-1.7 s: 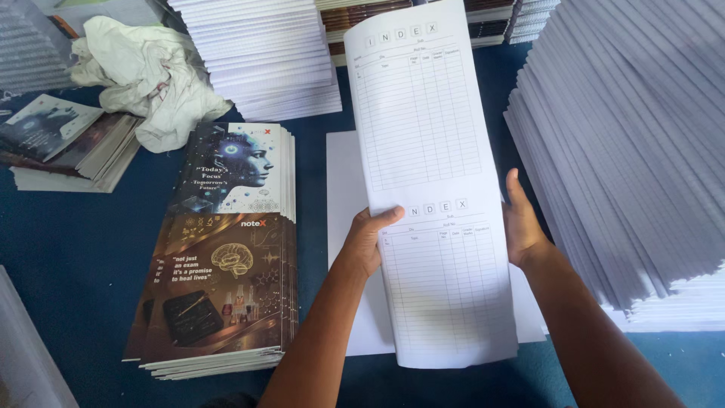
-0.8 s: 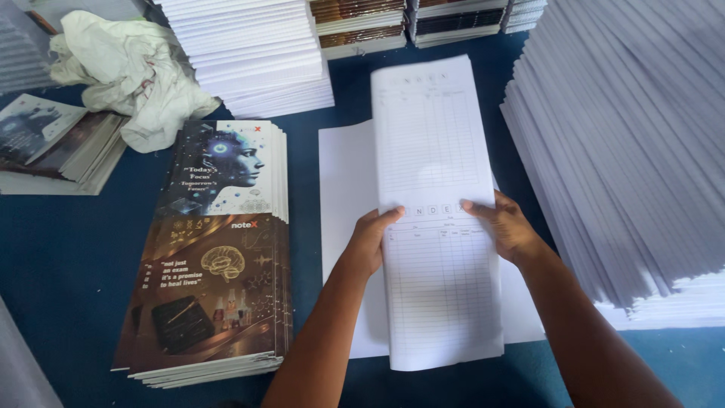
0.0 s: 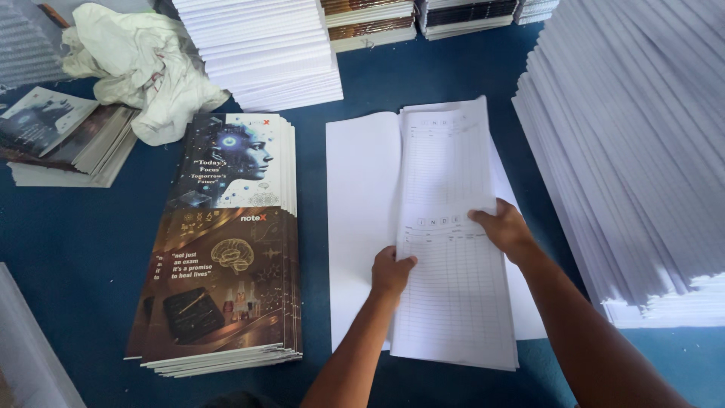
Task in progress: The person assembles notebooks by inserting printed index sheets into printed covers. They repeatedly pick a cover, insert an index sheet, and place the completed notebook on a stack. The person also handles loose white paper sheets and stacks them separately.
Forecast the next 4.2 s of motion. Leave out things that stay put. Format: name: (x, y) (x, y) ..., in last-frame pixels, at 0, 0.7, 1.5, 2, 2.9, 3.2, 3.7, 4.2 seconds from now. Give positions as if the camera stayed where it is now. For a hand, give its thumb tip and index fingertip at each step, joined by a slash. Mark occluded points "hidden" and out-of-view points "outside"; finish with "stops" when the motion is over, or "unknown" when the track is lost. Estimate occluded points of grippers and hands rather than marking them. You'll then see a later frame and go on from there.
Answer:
folded paper bundle with index page: (451, 232) (451, 230) (461, 233) (460, 242) (471, 233) (480, 227) (469, 222) (484, 215)
printed noteX notebook cover: (221, 229) (221, 229) (223, 229) (247, 229) (342, 231) (356, 227) (392, 224) (418, 234)
printed noteX notebook cover: hidden hidden hidden (191, 235) (262, 228) stops
left hand: (413, 258)/(410, 254) (413, 255)/(413, 252) (303, 267)/(255, 242) (306, 261)/(296, 261) (387, 252)/(384, 252) (396, 245)/(395, 246) (435, 255)/(430, 250) (463, 266)/(457, 267)
right hand: (471, 212)/(481, 206) (466, 231)/(473, 221) (487, 237)/(490, 225) (481, 247)/(486, 238) (496, 238)/(506, 224) (504, 232)/(514, 220) (470, 230)/(472, 219) (465, 230)/(460, 221)

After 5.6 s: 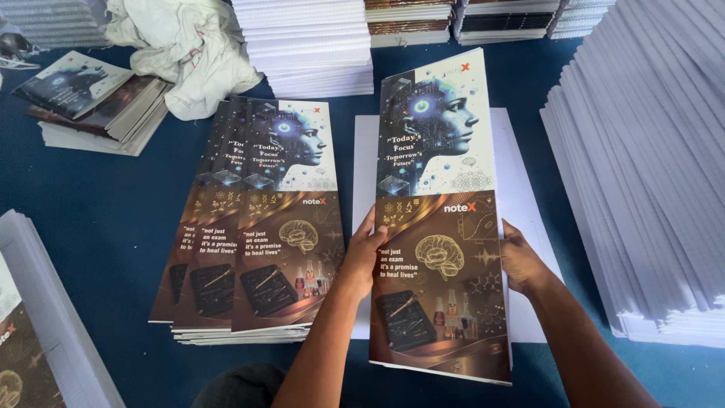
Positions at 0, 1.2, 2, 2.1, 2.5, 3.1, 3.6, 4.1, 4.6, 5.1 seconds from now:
printed noteX notebook cover: (439, 215) (443, 213) (440, 228) (440, 230) (440, 229) (440, 236) (434, 238) (401, 218) (249, 195) (31, 223)
left hand: (386, 228)/(379, 205) (407, 235)/(387, 198) (406, 247)/(394, 216) (406, 246)/(395, 216) (406, 245)/(392, 217) (409, 247)/(394, 221) (403, 268)/(394, 248) (369, 254)/(360, 230) (231, 246)/(221, 216) (41, 287)/(24, 253)
right hand: (476, 235)/(472, 218) (466, 255)/(463, 238) (465, 253)/(460, 241) (464, 255)/(460, 235) (492, 228)/(479, 232) (465, 252)/(473, 243) (460, 247)/(462, 241) (435, 229)/(438, 218) (309, 208)/(308, 189) (132, 227)/(128, 203)

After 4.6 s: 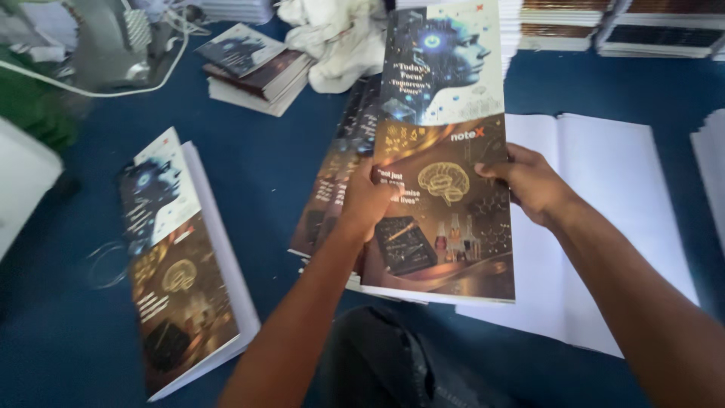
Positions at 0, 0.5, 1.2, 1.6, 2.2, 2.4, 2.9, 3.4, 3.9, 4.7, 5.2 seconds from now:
printed noteX notebook cover: (442, 145) (309, 136) (165, 199) (171, 237) (190, 247) (191, 246) (192, 245) (196, 246) (194, 236) stops
printed noteX notebook cover: (355, 170) (355, 170) (355, 170) (355, 170) (355, 170) (355, 170) (355, 170) (355, 170) (355, 170) (355, 170) (428, 175)
left hand: (400, 190)/(394, 165) (271, 190)/(261, 164) (145, 255)/(128, 232) (151, 288)/(137, 266) (170, 288)/(150, 285) (171, 290)/(152, 288) (166, 291)/(164, 284) (179, 291)/(156, 285) (181, 229)/(178, 220) (421, 224)/(419, 205) (439, 265)/(429, 209)
right hand: (479, 168)/(474, 154) (340, 157)/(335, 140) (199, 222)/(194, 198) (197, 258)/(192, 230) (216, 270)/(208, 239) (229, 271)/(224, 240) (223, 285)/(245, 242) (230, 285)/(253, 243) (261, 225)/(261, 195) (432, 207)/(427, 181) (507, 257)/(505, 234)

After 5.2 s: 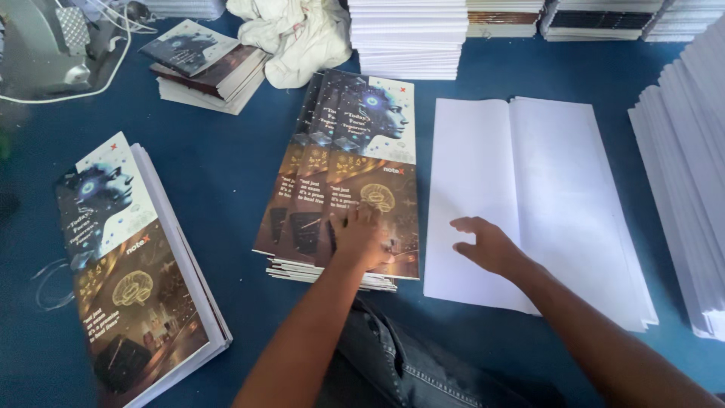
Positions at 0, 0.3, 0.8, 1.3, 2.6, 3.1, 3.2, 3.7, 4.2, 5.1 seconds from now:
white index sheet: (521, 202) (521, 202) (514, 205) (514, 204) (516, 201) (528, 205) (527, 207) (547, 199) stops
left hand: (392, 261)/(378, 207) (371, 264)/(364, 212) (397, 243)/(388, 212) (422, 238)/(413, 227) (444, 224)/(434, 230) (453, 253)/(439, 227) (452, 252)/(437, 229) (463, 230)/(458, 228) (561, 215)/(556, 217) outside
right hand: (455, 246)/(453, 224) (459, 276)/(459, 248) (457, 306)/(454, 274) (450, 306)/(452, 278) (471, 256)/(475, 264) (491, 256)/(489, 258) (501, 248)/(498, 251) (640, 202)/(631, 198) outside outside

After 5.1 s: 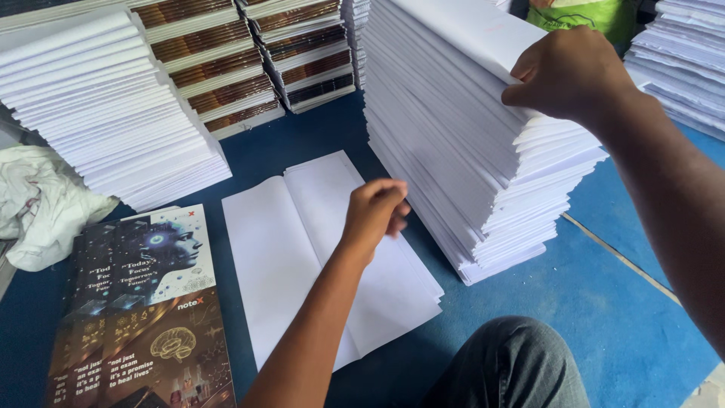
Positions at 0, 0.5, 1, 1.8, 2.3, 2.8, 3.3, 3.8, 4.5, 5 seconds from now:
folded bundle of ruled paper: (498, 40) (494, 51) (497, 53) (476, 67) (446, 89) (414, 126) (361, 189) (347, 228) (347, 238) (347, 239)
white index sheet: (319, 255) (319, 255) (319, 255) (319, 255) (319, 255) (319, 255) (319, 255) (307, 265) (305, 270) (300, 267)
left hand: (403, 191)/(407, 189) (430, 86)/(462, 99) (478, 90)/(490, 99) (446, 121)/(452, 112) (388, 165)/(395, 147) (371, 217)/(382, 202) (300, 306)/(291, 297) (286, 347)/(245, 339) (263, 342)/(244, 332) (244, 327)/(244, 343)
right hand: (513, 95)/(522, 76) (457, 106)/(479, 90) (486, 78)/(510, 87) (500, 77)/(544, 91) (477, 70)/(500, 82) (419, 102)/(431, 85) (364, 188)/(361, 167) (349, 229)/(350, 208) (347, 236)/(351, 219) (346, 236)/(350, 221)

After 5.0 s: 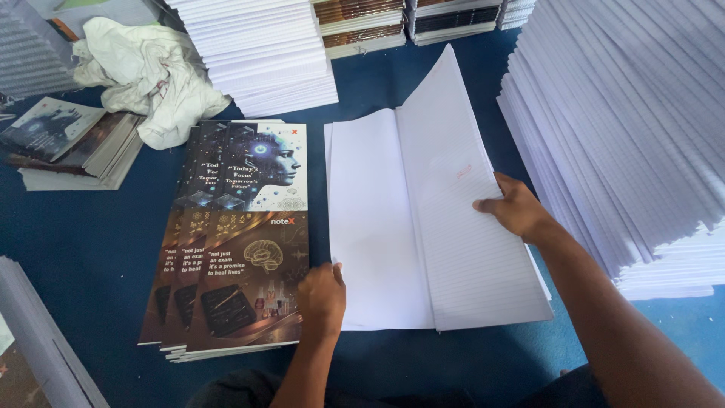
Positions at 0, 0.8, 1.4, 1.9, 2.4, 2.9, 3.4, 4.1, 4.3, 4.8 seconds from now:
folded bundle of ruled paper: (467, 204) (465, 207) (495, 208) hidden hidden hidden hidden hidden hidden hidden
white index sheet: (413, 221) (399, 203) (448, 212) (442, 198) (444, 191) (441, 193) (437, 191) (433, 186) stops
left hand: (338, 263)/(333, 277) (407, 232)/(412, 214) (416, 228)/(407, 213) (388, 193)/(389, 184) (393, 205)/(384, 190) (385, 188)/(385, 177) (373, 185)/(376, 173) (369, 183)/(373, 169) (370, 184)/(372, 171) (375, 181)/(385, 186)
right hand: (476, 203)/(480, 186) (476, 208)/(482, 187) (476, 214)/(478, 206) (468, 198)/(469, 187) (466, 186)/(464, 177) (465, 183)/(463, 180) (463, 185)/(460, 175) (462, 193)/(460, 173) (460, 193)/(458, 174) (457, 194)/(456, 181)

